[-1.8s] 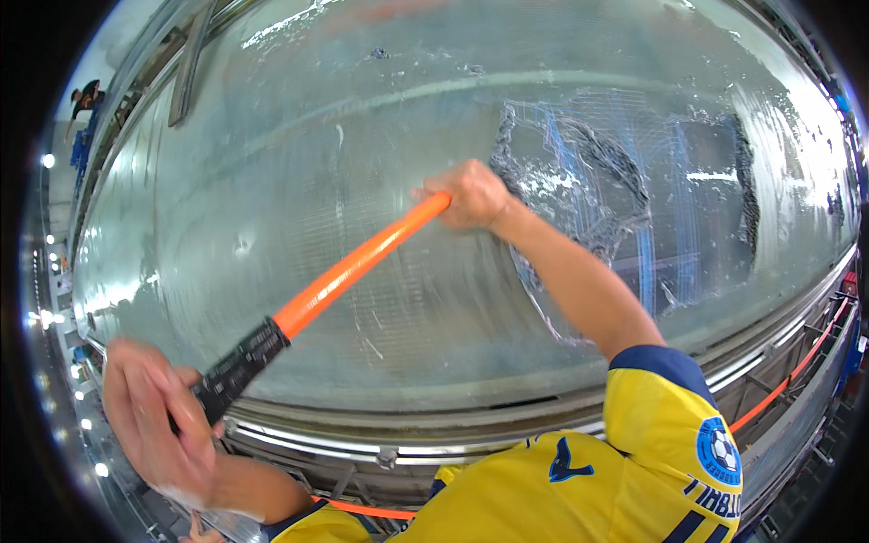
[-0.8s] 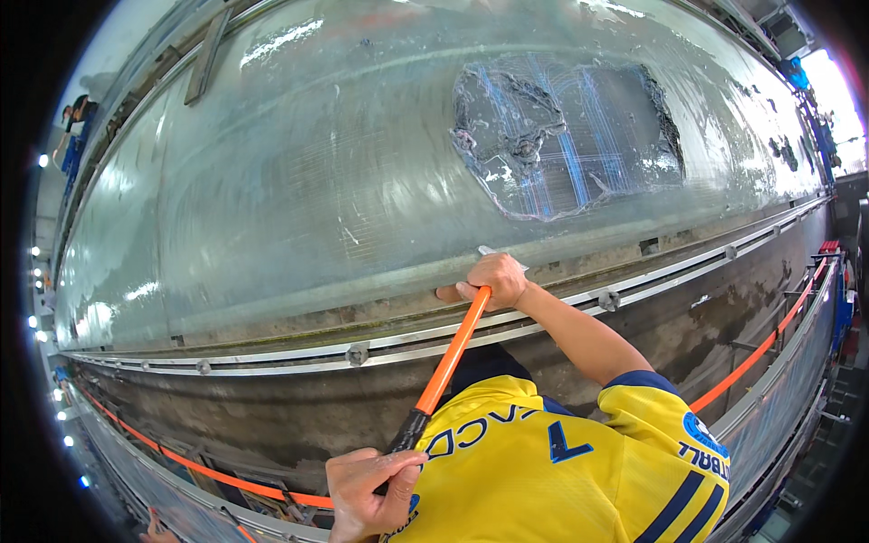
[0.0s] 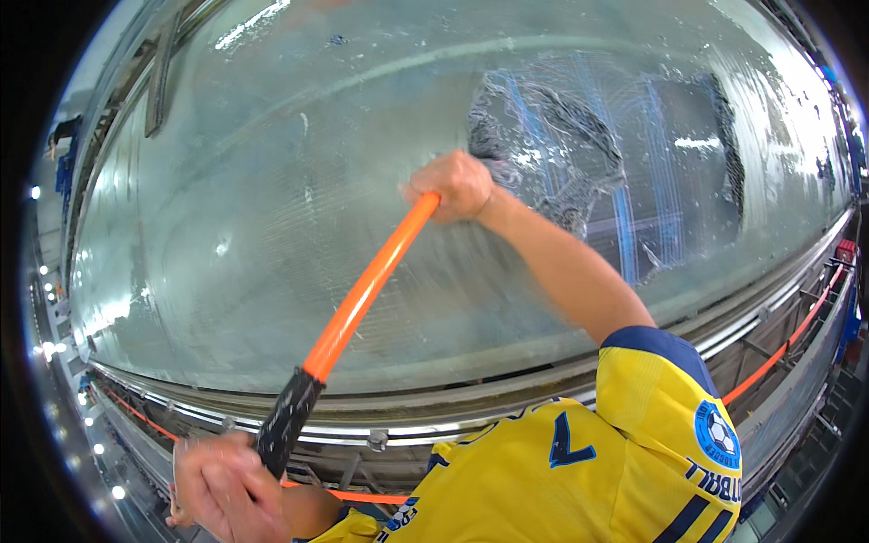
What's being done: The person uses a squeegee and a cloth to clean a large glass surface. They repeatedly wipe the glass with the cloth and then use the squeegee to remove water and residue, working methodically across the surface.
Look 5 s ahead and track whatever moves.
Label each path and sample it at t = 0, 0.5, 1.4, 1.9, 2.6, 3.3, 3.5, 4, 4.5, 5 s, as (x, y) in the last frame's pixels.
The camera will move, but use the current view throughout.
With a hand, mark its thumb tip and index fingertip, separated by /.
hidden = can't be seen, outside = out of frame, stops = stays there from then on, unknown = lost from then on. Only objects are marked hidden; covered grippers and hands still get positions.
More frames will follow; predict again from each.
orange-handled squeegee scraper: (356, 301) (333, 201) (301, 258) (296, 267) (464, 365) (483, 451) (476, 443) (338, 256) (376, 327) (507, 462)
crumpled wet gray cloth-like wad: (587, 125) (587, 125) (686, 162) (685, 101) (703, 201) (694, 200) stops
left hand: (209, 461)/(235, 451) (246, 316)/(267, 307) (358, 331)/(327, 321) (355, 333)/(332, 332) (458, 451)/(447, 431) (452, 541)/(452, 529) outside/(458, 536) (193, 353)/(210, 319) (323, 440)/(312, 413) outside
right hand: (412, 197)/(418, 198) (424, 162)/(409, 126) (652, 175)/(659, 149) (677, 114)/(685, 103) (650, 204)/(646, 183) (492, 349)/(519, 347) (488, 325)/(516, 331) (413, 163)/(439, 178) (414, 219)/(425, 220) (505, 345)/(532, 347)

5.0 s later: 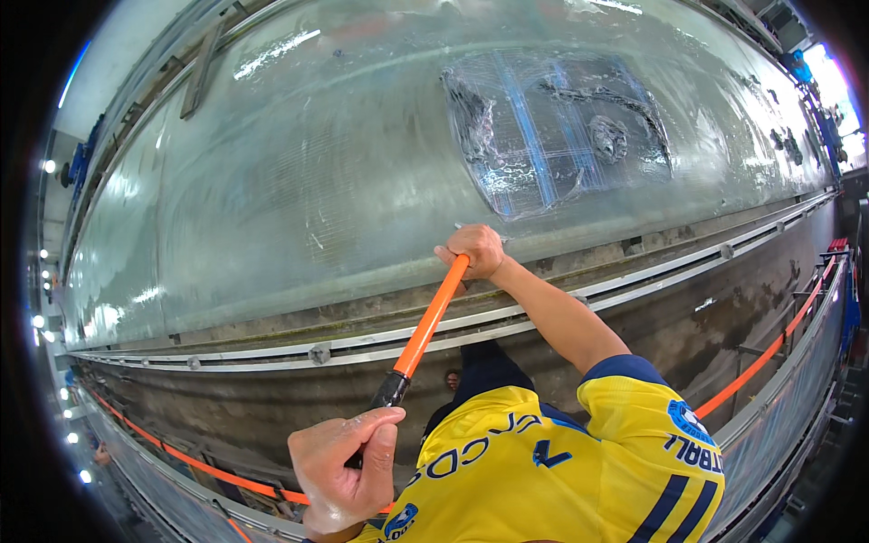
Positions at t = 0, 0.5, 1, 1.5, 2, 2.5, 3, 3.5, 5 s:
orange-handled squeegee scraper: (426, 326) (355, 157) (366, 73) (404, 349) (436, 280) (355, 130) (374, 107) (432, 354) (405, 72)
left hand: (387, 423)/(388, 410) (241, 104)/(244, 115) (316, 43)/(321, 59) (339, 424)/(341, 427) (377, 325)/(371, 352) (200, 89)/(217, 111) (334, 118)/(340, 108) (400, 440)/(393, 420) (357, 32)/(366, 49)
right hand: (437, 248)/(464, 255) (404, 152)/(426, 164) (406, 64)/(401, 63) (438, 276)/(459, 274) (455, 225)/(481, 232) (405, 134)/(411, 135) (399, 83)/(407, 80) (441, 287)/(463, 277) (425, 61)/(426, 62)

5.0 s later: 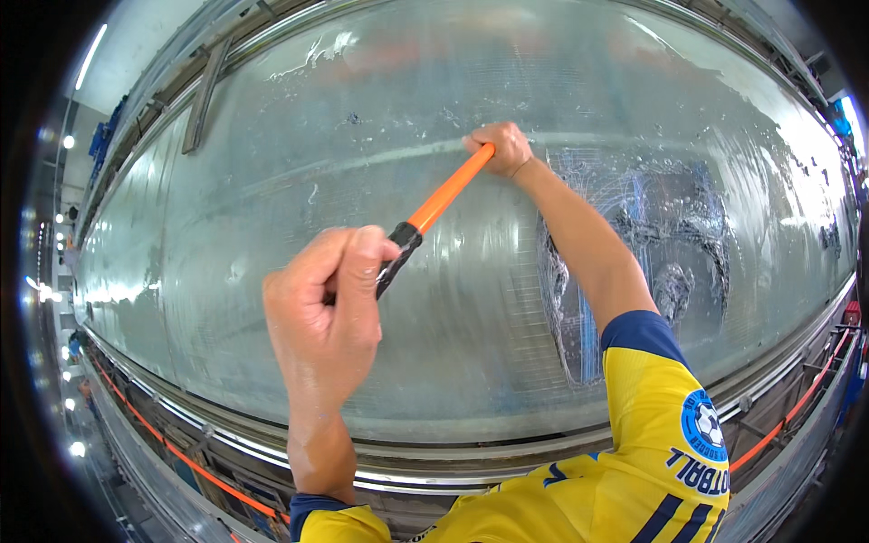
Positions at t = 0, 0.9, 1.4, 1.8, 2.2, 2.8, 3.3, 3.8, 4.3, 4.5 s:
orange-handled squeegee scraper: (437, 204) (493, 518) (449, 426) (453, 227) (413, 382) (518, 512) (476, 451) (443, 312) (460, 386) (536, 478)
left hand: (346, 228)/(368, 247) outside outside (348, 284)/(366, 326) (318, 472)/(337, 481) outside outside (298, 419)/(336, 425) (442, 502)/(452, 497) (532, 538)/(539, 528)
right hand: (468, 144)/(469, 145) (514, 420)/(540, 421) (487, 321)/(513, 332) (477, 158)/(489, 164) (464, 296)/(466, 293) (527, 415)/(551, 415) (505, 348)/(523, 354) (489, 226)/(485, 225) (474, 283)/(461, 273) (516, 409)/(512, 385)

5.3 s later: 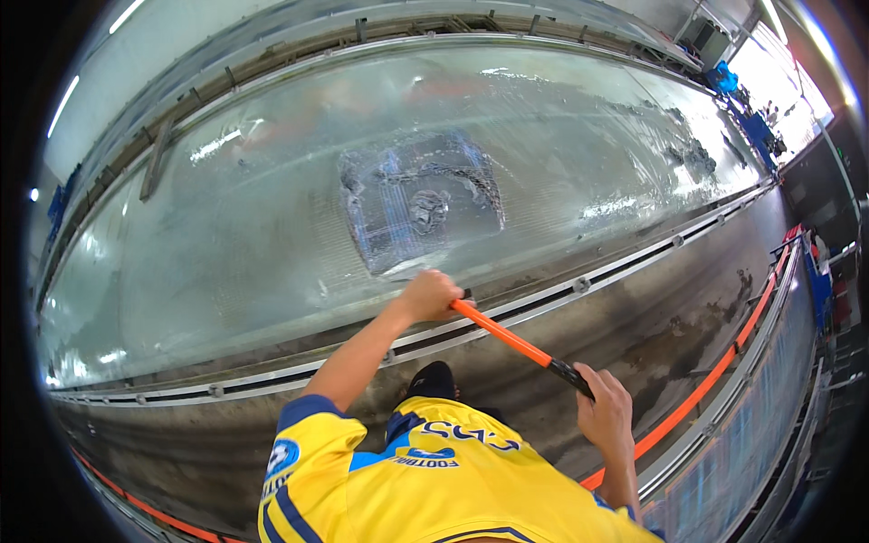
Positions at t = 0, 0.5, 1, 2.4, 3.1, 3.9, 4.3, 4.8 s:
orange-handled squeegee scraper: (516, 342) (596, 295) (594, 253) (582, 223) (593, 259) (561, 174) (589, 273) (566, 202)
left hand: (468, 308)/(445, 303) (558, 276)/(538, 277) (552, 241)/(535, 248) (539, 222)/(525, 230) (548, 251)/(531, 259) (524, 165)/(510, 170) (540, 258)/(524, 267) (524, 195)/(509, 202)
right hand: (584, 393)/(581, 369) (666, 325)/(658, 311) (664, 263)/(645, 256) (645, 214)/(632, 212) (666, 253)/(646, 253) (611, 180)/(597, 178) (660, 264)/(641, 264) (623, 197)/(610, 198)

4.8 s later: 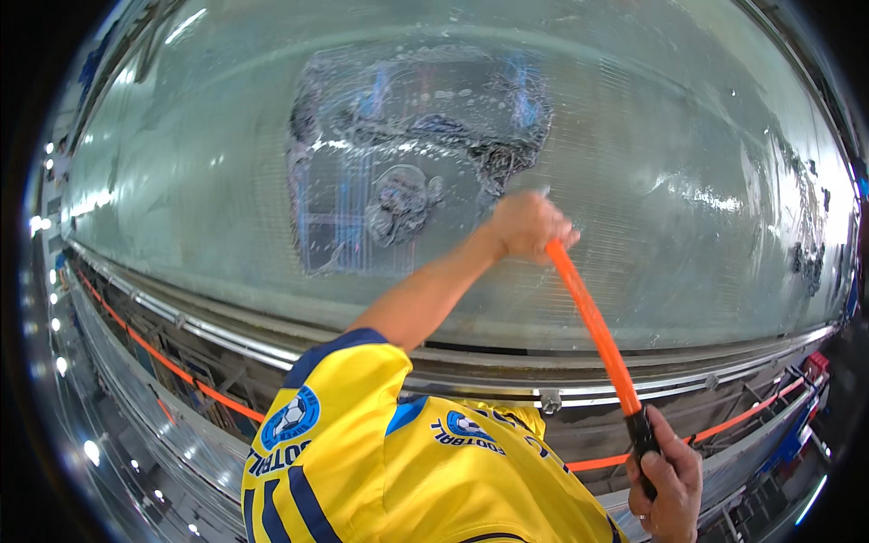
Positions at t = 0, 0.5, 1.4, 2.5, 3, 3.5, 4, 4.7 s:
orange-handled squeegee scraper: (602, 337) (578, 370) (599, 273) (561, 314) (518, 392) (487, 398) (560, 269) (446, 417)
left hand: (568, 236)/(539, 235) (560, 277)/(530, 273) (574, 180)/(550, 176) (546, 212)/(517, 207) (508, 307)/(477, 299) (475, 302)/(445, 302) (550, 174)/(530, 168) (444, 321)/(414, 319)
right hand: (645, 451)/(647, 406) (618, 481)/(623, 435) (632, 405)/(635, 362) (592, 449)/(599, 400) (555, 500)/(555, 461) (513, 507)/(520, 459) (575, 395)/(573, 355) (468, 518)/(478, 481)

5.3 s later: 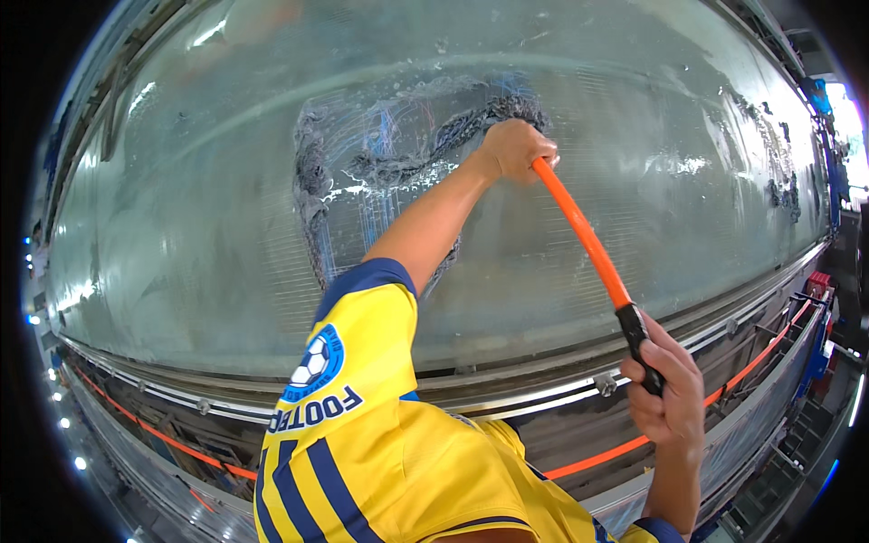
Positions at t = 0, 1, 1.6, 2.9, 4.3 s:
orange-handled squeegee scraper: (597, 254) (557, 354) (551, 408) (541, 379) (496, 448)
left hand: (555, 169)/(533, 169) (528, 255)/(501, 256) (522, 328)/(502, 323) (520, 283)/(490, 281) (471, 363)/(443, 365)
right hand: (646, 354)/(630, 319) (606, 459)/(601, 414) (589, 494)/(583, 458) (581, 473)/(571, 435) (545, 525)/(537, 489)

